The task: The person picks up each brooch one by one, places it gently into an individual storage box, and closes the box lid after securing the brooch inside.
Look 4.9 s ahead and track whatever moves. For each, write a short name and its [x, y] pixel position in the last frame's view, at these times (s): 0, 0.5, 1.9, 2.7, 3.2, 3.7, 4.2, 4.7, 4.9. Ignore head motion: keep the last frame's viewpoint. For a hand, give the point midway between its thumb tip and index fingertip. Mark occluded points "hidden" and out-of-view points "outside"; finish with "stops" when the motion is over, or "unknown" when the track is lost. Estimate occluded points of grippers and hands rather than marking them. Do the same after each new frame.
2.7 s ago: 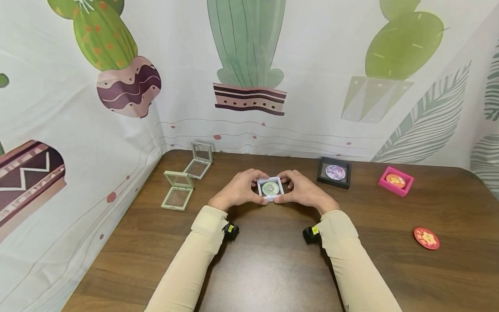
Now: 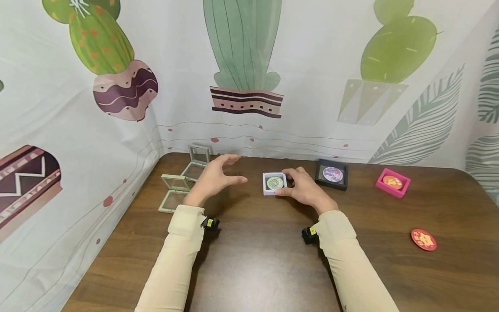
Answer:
lavender box with green brooch: [274, 184] [278, 180] [283, 173] stops
green hinged storage box: [175, 193] [175, 193] [175, 193] [176, 192] [179, 191] [184, 191] [190, 191] [203, 192] [208, 192]
left hand: [238, 168] [227, 157] [169, 169] [168, 178] [169, 179] [172, 180] [178, 182] [190, 184] [194, 184]
right hand: [274, 182] [278, 179] [283, 171] [285, 170] [285, 171] [284, 173] [287, 171] [291, 172] [292, 172]

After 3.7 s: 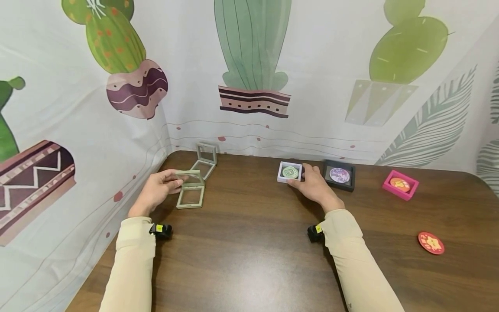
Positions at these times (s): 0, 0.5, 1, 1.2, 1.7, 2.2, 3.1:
green hinged storage box: [191, 189] [198, 188] [210, 190] [215, 189] [225, 190] [235, 192] [246, 192]
left hand: [180, 178] [185, 180] [197, 182] [201, 182] [211, 183] [220, 184] [230, 187]
right hand: [290, 172] [294, 171] [297, 172] [298, 172] [301, 170] [306, 169] [345, 180]

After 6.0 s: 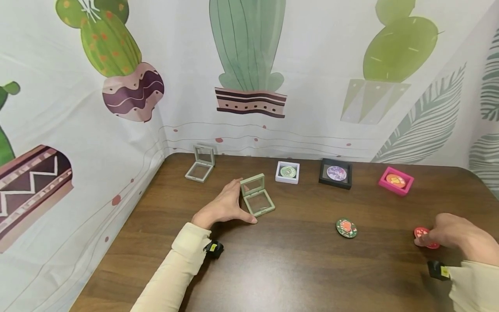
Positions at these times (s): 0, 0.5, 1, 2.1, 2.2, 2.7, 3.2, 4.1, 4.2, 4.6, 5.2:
red round brooch with yellow star: hidden hidden [401, 213] [333, 196] [330, 196] [316, 195] [302, 195] [272, 196] [268, 197] [264, 199] [261, 200]

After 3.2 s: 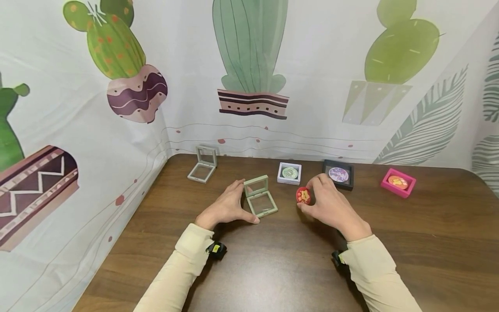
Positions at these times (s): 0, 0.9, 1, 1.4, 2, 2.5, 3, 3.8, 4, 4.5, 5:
red round brooch with yellow star: [304, 196] [273, 197] [270, 198] [266, 200] [263, 201] stops
right hand: [299, 197] [267, 198] [264, 199] [261, 202] [258, 203] [257, 203] [261, 189] [262, 185] [263, 184] [263, 186] [262, 189]

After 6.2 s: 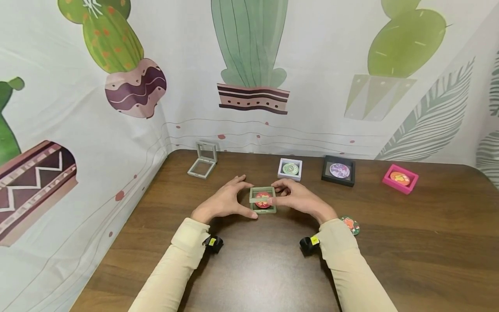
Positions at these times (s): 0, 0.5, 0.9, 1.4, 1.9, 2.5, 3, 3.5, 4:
green hinged storage box: [263, 200] [263, 200] [263, 200] [263, 200] [263, 200] [263, 200] [263, 199] [265, 200] [273, 198]
red round brooch with yellow star: [264, 200] [264, 200] [264, 200] [264, 200] [264, 200] [264, 200] [263, 199] [266, 199] [274, 197]

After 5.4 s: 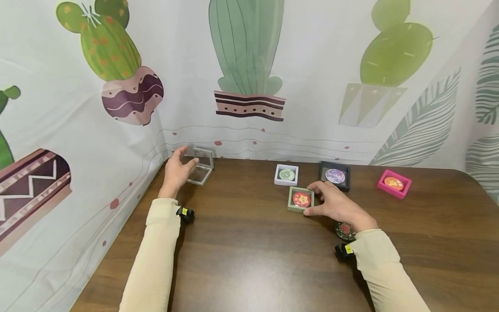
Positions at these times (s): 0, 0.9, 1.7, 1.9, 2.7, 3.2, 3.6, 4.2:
green hinged storage box: [301, 199] [325, 200] [351, 202] [355, 202] [368, 203] stops
gray hinged storage box: [200, 166] [200, 166] [201, 166] [201, 167] [208, 169] [213, 173] [219, 176] [229, 182]
red round brooch with yellow star: [302, 199] [326, 200] [352, 201] [356, 202] [368, 204] [368, 204] [368, 203] hidden
left hand: [188, 153] [190, 154] [194, 156] [194, 157] [195, 161] [200, 165] [205, 168] [214, 174]
right hand: [300, 200] [324, 202] [350, 203] [354, 203] [368, 204] [372, 199] [352, 197] [338, 220]

